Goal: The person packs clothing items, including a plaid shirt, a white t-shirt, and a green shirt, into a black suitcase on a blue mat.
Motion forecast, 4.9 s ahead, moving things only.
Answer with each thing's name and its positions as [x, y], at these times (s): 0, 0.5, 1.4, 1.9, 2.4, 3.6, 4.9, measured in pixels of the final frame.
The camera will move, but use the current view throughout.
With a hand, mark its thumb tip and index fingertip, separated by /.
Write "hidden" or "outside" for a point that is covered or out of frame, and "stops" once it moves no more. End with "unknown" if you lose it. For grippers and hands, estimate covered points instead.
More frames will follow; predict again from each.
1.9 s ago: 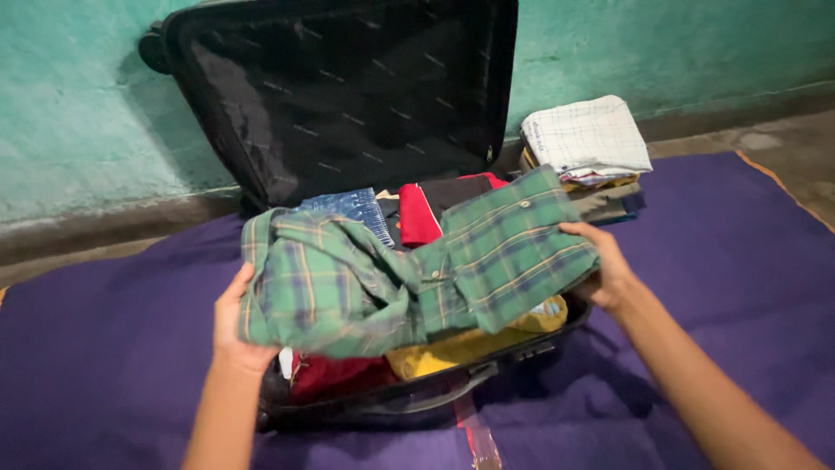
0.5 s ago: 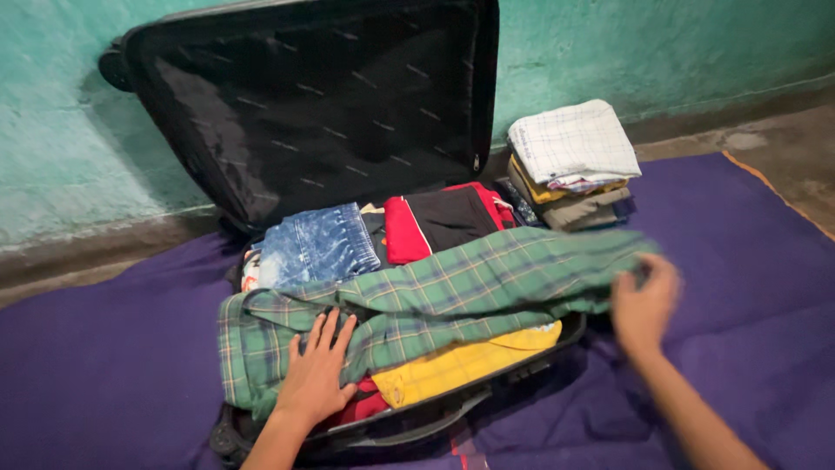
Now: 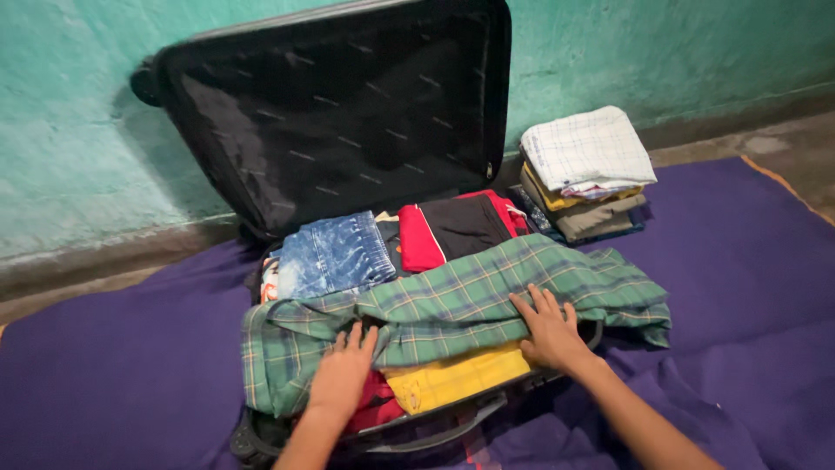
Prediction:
green plaid shirt: [441, 311] [443, 309] [435, 357] [436, 348] [440, 337] [443, 331] [459, 359]
left hand: [353, 357]/[369, 318] [320, 358]/[341, 326] [379, 329]/[378, 316] [377, 303]/[365, 293] [334, 332]/[325, 323] [396, 396]/[396, 369] outside/[388, 417]
right hand: [526, 344]/[514, 290] [599, 307]/[572, 265] [514, 348]/[517, 307] [544, 310]/[526, 305] [575, 218]/[578, 207] [567, 327]/[541, 289] [723, 382]/[703, 352]

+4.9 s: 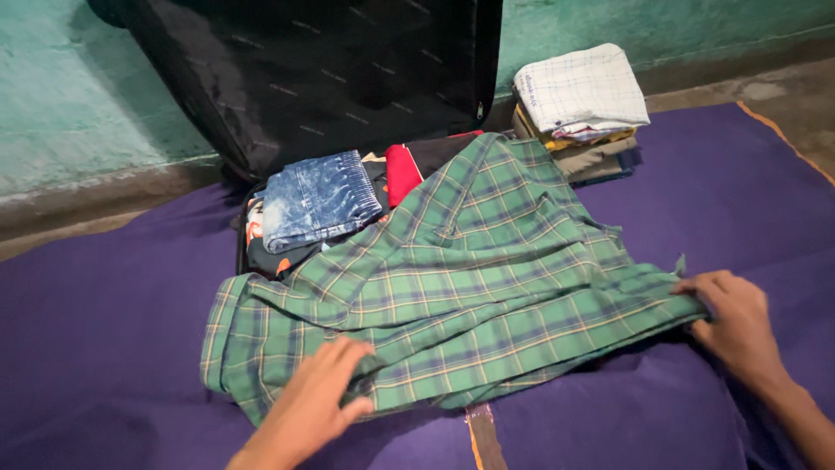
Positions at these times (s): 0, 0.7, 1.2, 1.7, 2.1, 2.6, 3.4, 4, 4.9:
green plaid shirt: [441, 298] [445, 286] [444, 304] [449, 296] [452, 293] [454, 286] [456, 286] [447, 301] [448, 268]
left hand: [371, 403]/[369, 350] [436, 351]/[424, 346] [411, 407]/[401, 389] [312, 412]/[318, 393] [285, 390]/[285, 388] [294, 334]/[285, 323] [399, 244]/[390, 236] [345, 295]/[338, 274] [329, 248]/[315, 234]
right hand: [695, 319]/[679, 291] [450, 381]/[449, 327] [667, 300]/[650, 265] [741, 238]/[725, 223] [653, 185]/[648, 179] [573, 198]/[580, 179] [406, 250]/[385, 209] [520, 197]/[508, 180] [574, 128]/[580, 135]

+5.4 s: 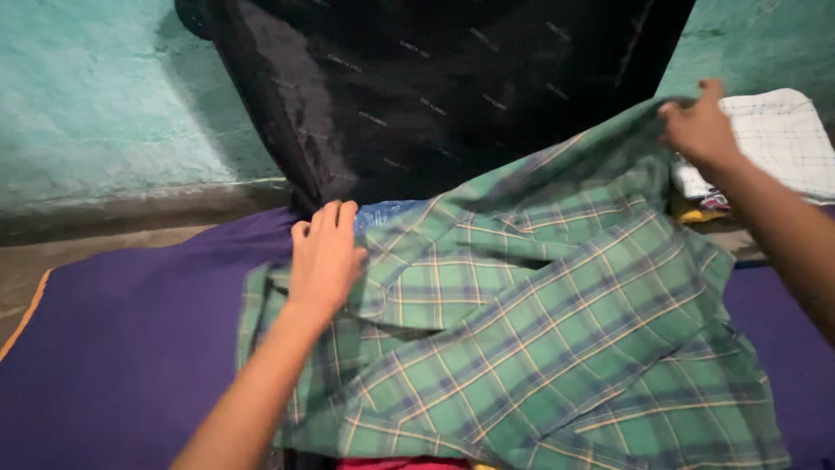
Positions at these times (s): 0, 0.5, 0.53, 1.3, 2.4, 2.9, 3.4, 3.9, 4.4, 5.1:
green plaid shirt: [515, 313] [501, 318] [498, 322] [491, 336] [498, 325] [504, 362] [493, 335] [485, 344] [500, 344] [496, 344]
left hand: [374, 257]/[355, 220] [443, 326]/[424, 267] [442, 327]/[424, 268] outside/[417, 382] [362, 441]/[405, 383] outside/[419, 457] [356, 466]/[362, 434] [363, 422]/[366, 380] [534, 394]/[516, 331] [471, 383]/[456, 321]
right hand: [664, 113]/[688, 90] [605, 317]/[633, 269] [605, 319]/[633, 270] [692, 380]/[725, 338] [831, 369]/outside outside outside [739, 336]/[749, 288] [543, 396]/[538, 341] [683, 316]/[708, 282]

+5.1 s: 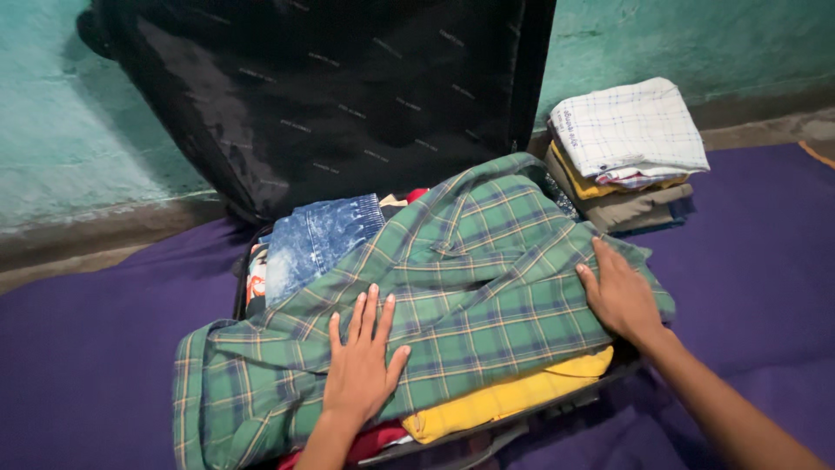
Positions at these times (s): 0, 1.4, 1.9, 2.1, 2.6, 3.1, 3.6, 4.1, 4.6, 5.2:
green plaid shirt: [431, 311] [428, 316] [430, 315] [424, 315] [439, 311] [451, 304] [445, 311] [437, 314] [454, 309] [459, 309]
left hand: [408, 346]/[389, 293] [390, 231]/[395, 218] [333, 300]/[324, 275] [313, 313]/[309, 277] [306, 323]/[301, 306] [270, 334]/[269, 312] [255, 344]/[262, 323] [481, 298]/[473, 250] [470, 305]/[457, 259] [472, 301]/[461, 255]
right hand: [582, 267]/[601, 236] [413, 242]/[397, 207] [477, 207]/[463, 194] [494, 199]/[479, 184] [557, 158]/[544, 145] [659, 209]/[655, 197] [665, 281]/[655, 260] [481, 297]/[478, 255] [529, 265]/[540, 223] [589, 245]/[568, 232]

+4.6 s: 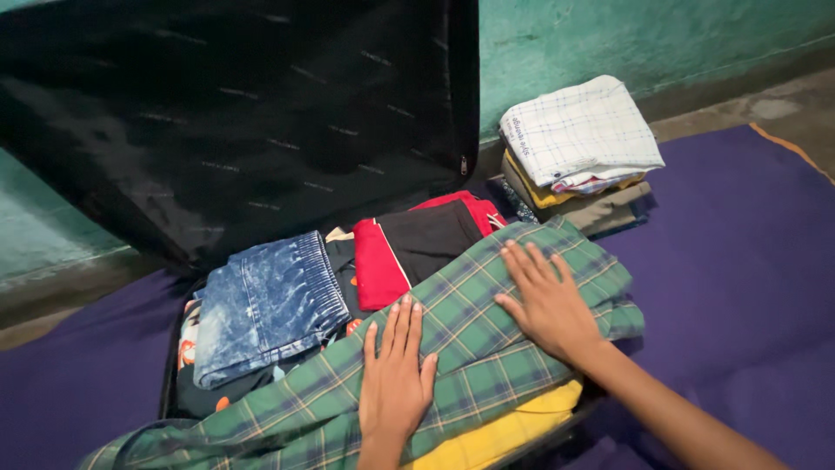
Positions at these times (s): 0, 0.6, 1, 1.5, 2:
green plaid shirt: [417, 363] [425, 357] [419, 356] [399, 359] [430, 346]
left hand: [435, 355]/[414, 305] [436, 351]/[417, 301] [433, 352]/[414, 302] [437, 341]/[420, 297] [588, 300]/[561, 255]
right hand: [494, 300]/[501, 251] [558, 266]/[535, 251] [603, 279]/[596, 257] [612, 349]/[601, 357] [609, 293]/[584, 283]

